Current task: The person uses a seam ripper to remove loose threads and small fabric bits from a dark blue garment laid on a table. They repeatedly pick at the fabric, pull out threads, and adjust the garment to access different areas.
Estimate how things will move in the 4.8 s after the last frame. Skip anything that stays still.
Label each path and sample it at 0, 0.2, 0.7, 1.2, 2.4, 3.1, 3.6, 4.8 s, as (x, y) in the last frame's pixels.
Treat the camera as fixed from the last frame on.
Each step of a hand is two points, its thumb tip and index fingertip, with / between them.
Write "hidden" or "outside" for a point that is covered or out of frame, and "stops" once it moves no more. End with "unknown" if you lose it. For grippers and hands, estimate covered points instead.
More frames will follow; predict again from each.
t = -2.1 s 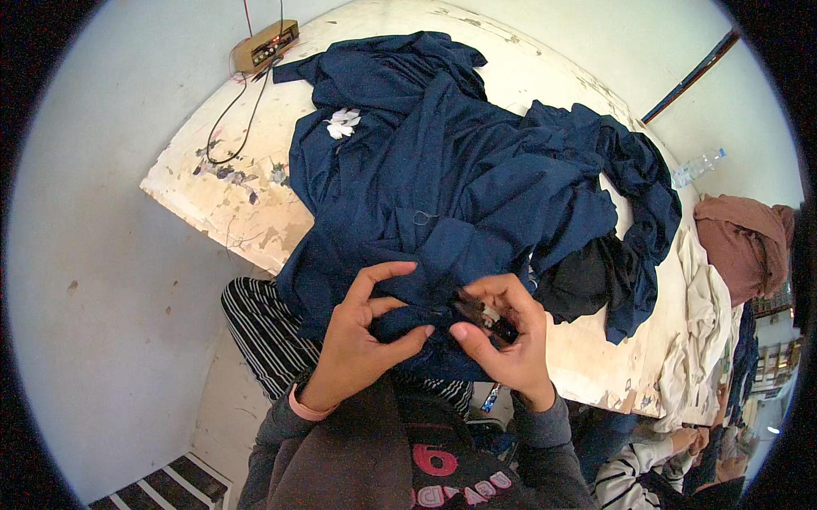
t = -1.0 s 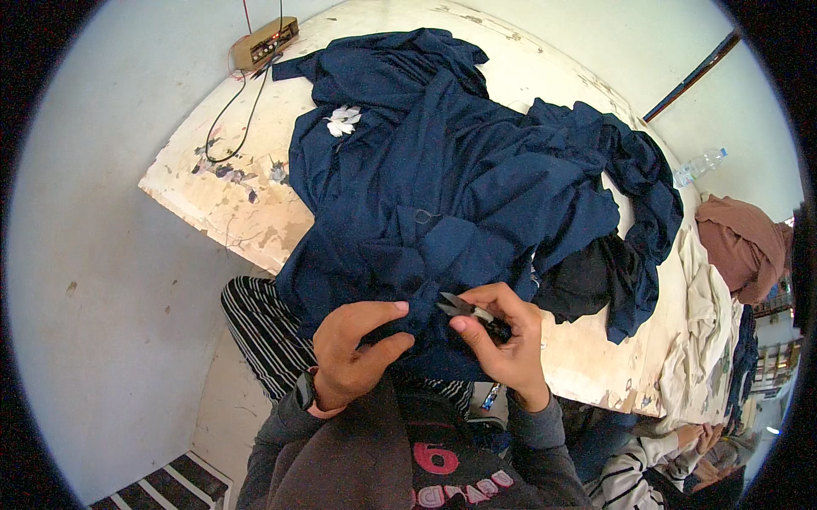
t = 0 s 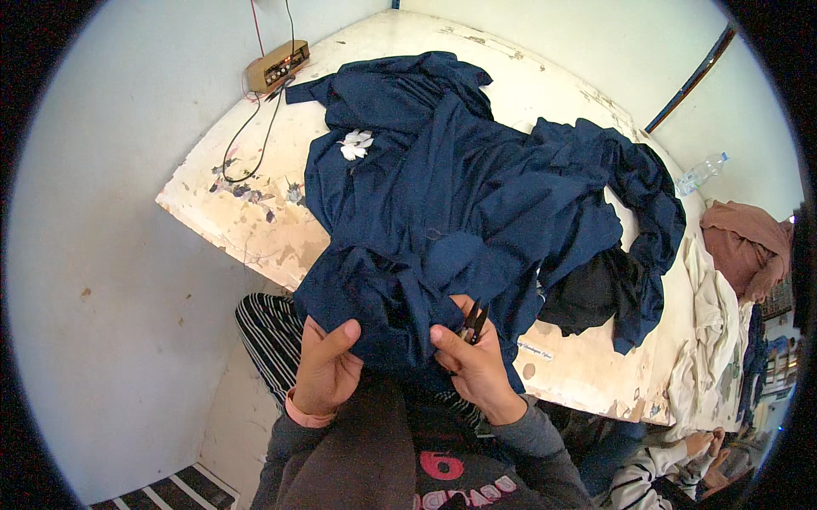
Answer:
dark blue garment: (444, 245) (448, 243) (453, 225) (447, 219) (458, 227) (460, 239) (444, 246) (457, 253)
black thread snips: (474, 324) (480, 318) (419, 278) (410, 277) (371, 295) (411, 241) (610, 211) (449, 324)
left hand: (345, 316)/(350, 271) (360, 326)/(335, 278) (337, 270)/(332, 253) (350, 265)/(345, 256) (347, 286)/(344, 275) (273, 227)/(245, 198) (330, 285)/(300, 231) (204, 264)/(222, 240)
right hand: (431, 333)/(436, 302) (416, 330)/(439, 288) (409, 265)/(394, 225) (395, 270)/(386, 243) (381, 283)/(372, 267) (427, 211)/(433, 199) (626, 178)/(622, 179) (451, 325)/(432, 307)

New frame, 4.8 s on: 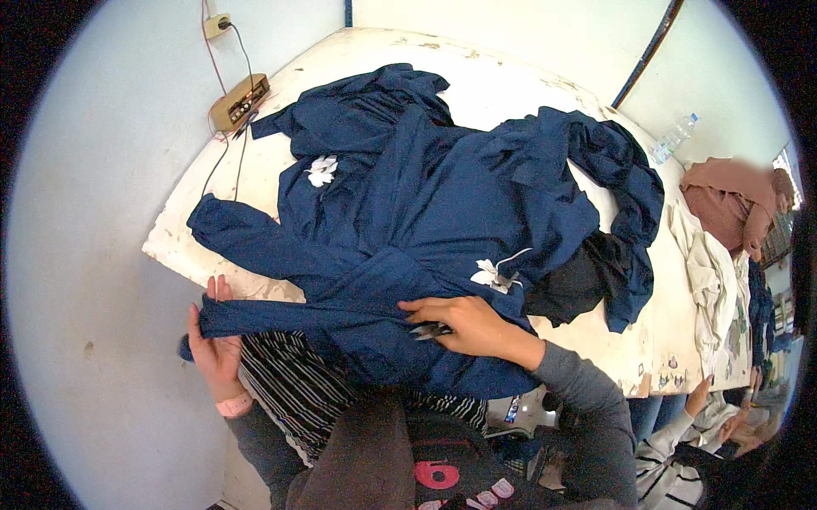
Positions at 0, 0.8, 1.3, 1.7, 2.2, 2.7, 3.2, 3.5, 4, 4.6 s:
dark blue garment: (428, 261) (407, 256) (414, 243) (408, 237) (406, 248) (403, 251) (403, 239) (401, 243) stops
black thread snips: (431, 331) (471, 257) (437, 255) (413, 267) (428, 249) (443, 241) (416, 269) (407, 274) (416, 275) (423, 276)
left hand: (191, 308)/(206, 283) (308, 269)/(342, 235) (354, 294)/(335, 255) (362, 276)/(364, 286) (363, 286)/(363, 296) (373, 296)/(378, 290) (359, 289)/(371, 282) (360, 292)/(372, 284) (363, 299)/(373, 291) (356, 298)/(364, 295)
right hand: (433, 333)/(412, 318) (447, 272)/(454, 222) (406, 268)/(405, 254) (405, 283)/(414, 259) (401, 267)/(413, 236) (423, 249)/(420, 237) (398, 281)/(410, 261) (396, 281)/(409, 268) (403, 284)/(410, 269) (405, 284)/(414, 276)

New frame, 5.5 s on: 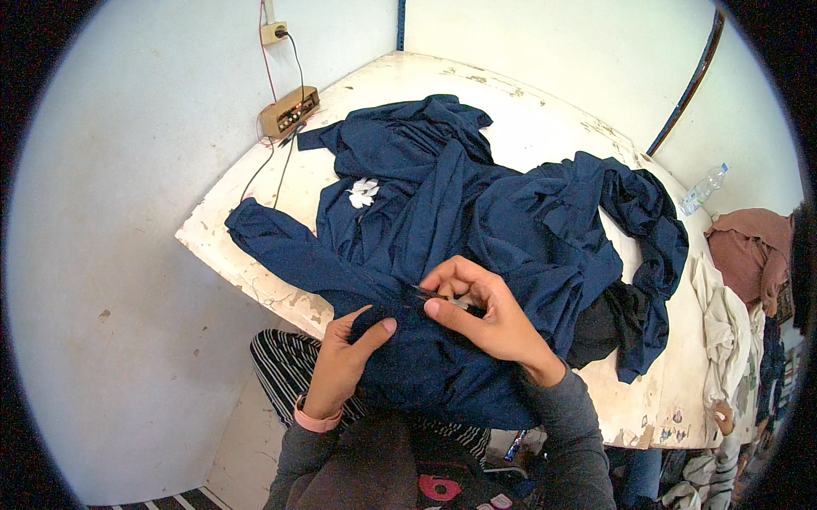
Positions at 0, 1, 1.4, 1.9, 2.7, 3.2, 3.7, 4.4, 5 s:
black thread snips: (451, 300) (435, 319) (433, 321) (506, 272) (484, 334) (470, 367) (435, 327) (505, 250) (495, 273)
left hand: (393, 320)/(401, 317) (390, 333)/(373, 328) (390, 334)/(375, 330) (417, 341)/(399, 320) (387, 353)/(393, 341) (383, 342)/(383, 335) (389, 335)/(379, 334) (405, 332)/(409, 340) (395, 319)/(406, 318)
right hand: (423, 312)/(424, 299) (424, 333)/(433, 310) (416, 332)/(427, 313) (461, 268)/(463, 276) (464, 347)/(451, 333) (455, 371)/(433, 353) (421, 340)/(435, 322) (472, 249)/(479, 247) (451, 284)/(457, 283)

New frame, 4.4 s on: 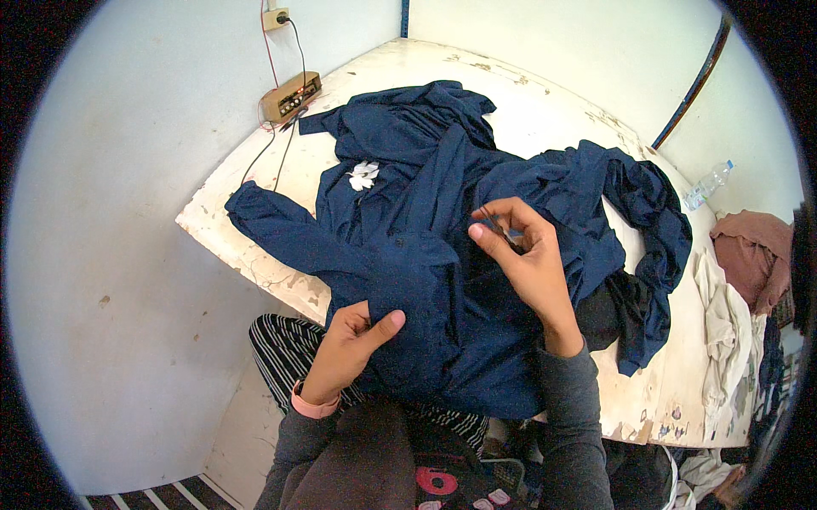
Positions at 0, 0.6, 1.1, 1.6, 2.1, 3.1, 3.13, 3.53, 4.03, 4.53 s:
dark blue garment: (437, 274) (434, 275) (433, 274) (427, 274) (426, 278) (431, 277) (431, 277) (429, 264) (419, 267) (421, 269)
black thread snips: (503, 232) (492, 256) (564, 236) (490, 264) (455, 257) (448, 420) (444, 400) (440, 288) (461, 279) (453, 312)
left hand: (400, 314)/(404, 323) (390, 301)/(402, 301) (331, 276)/(352, 244) (365, 290)/(340, 235) (269, 250)/(232, 227) (342, 280)/(370, 264) (348, 284)/(374, 269) (368, 301)/(389, 277) (356, 293)/(377, 268) (364, 307)/(378, 273)
right hand: (469, 231)/(476, 228) (448, 266)/(454, 265) (525, 226)/(526, 229) (443, 269)/(447, 228) (417, 267)/(418, 257) (452, 421)/(422, 409) (443, 412)/(415, 395) (432, 302)/(444, 282) (437, 295)/(454, 264) (416, 322)/(417, 303)

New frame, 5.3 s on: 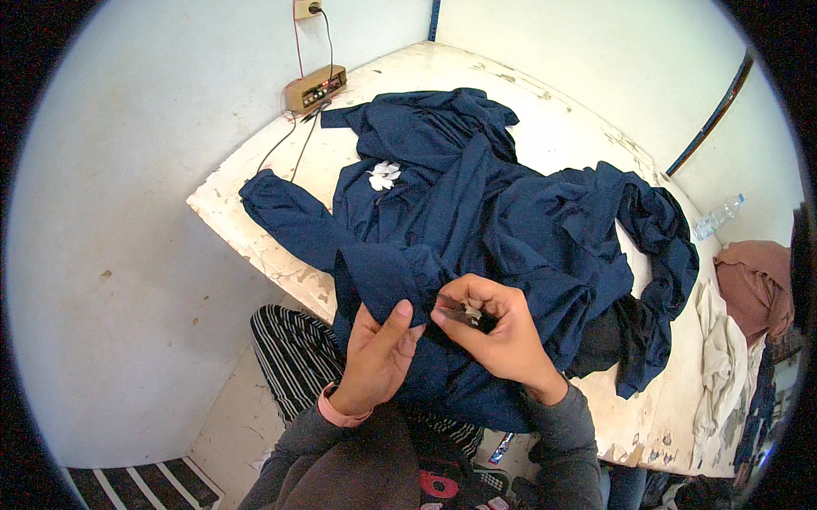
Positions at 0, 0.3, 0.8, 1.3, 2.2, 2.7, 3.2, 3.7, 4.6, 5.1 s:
black thread snips: (465, 314) (498, 306) (445, 319) (472, 285) (438, 304) (438, 302) (437, 309) (466, 301) (456, 301) (461, 296)
left hand: (401, 302)/(397, 270) (394, 297)/(389, 262) (402, 316)/(396, 274) (377, 303)/(370, 261) (384, 311)/(371, 268) (393, 314)/(377, 271) (373, 301)/(367, 267) (369, 311)/(371, 285) (394, 305)/(401, 297) (391, 301)/(403, 293)
right hand: (434, 320)/(437, 308) (452, 309)/(455, 300) (446, 324)/(444, 302) (454, 290)/(470, 277) (430, 311)/(447, 304) (430, 310)/(447, 302) (426, 323)/(442, 310) (443, 309)/(444, 295) (442, 318)/(451, 298) (448, 307)/(455, 293)

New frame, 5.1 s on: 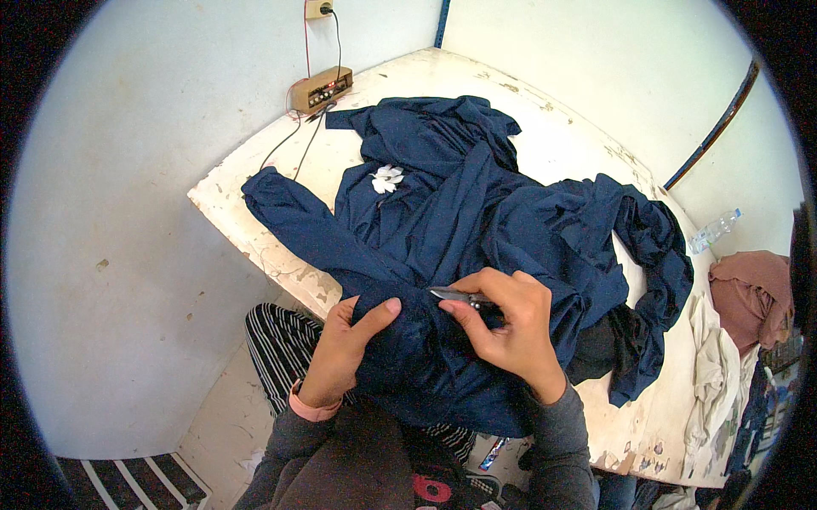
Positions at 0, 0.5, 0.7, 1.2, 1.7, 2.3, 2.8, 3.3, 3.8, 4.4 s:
dark blue garment: (443, 278) (442, 280) (440, 279) (440, 284) (468, 301) (446, 294) (446, 278) stops
black thread snips: (462, 298) (479, 339) (462, 405) (527, 338) (687, 454) (538, 295) (512, 258) (503, 260) (494, 273) (520, 261)
left hand: (393, 302)/(404, 294) (387, 283)/(401, 282) (347, 263)/(367, 253) (347, 276)/(363, 255) (336, 283)/(354, 261) (339, 292)/(342, 257) (336, 280)/(354, 258) (357, 297)/(383, 269) (401, 315)/(382, 271) (378, 317)/(378, 265)
right hand: (448, 309)/(456, 295) (458, 354)/(439, 342) (453, 411)/(434, 407) (506, 354)/(484, 362) (676, 480)/(631, 469) (471, 297)/(514, 278) (464, 267)/(498, 277) (464, 266)/(490, 281) (455, 267)/(473, 272) (482, 262)/(481, 268)

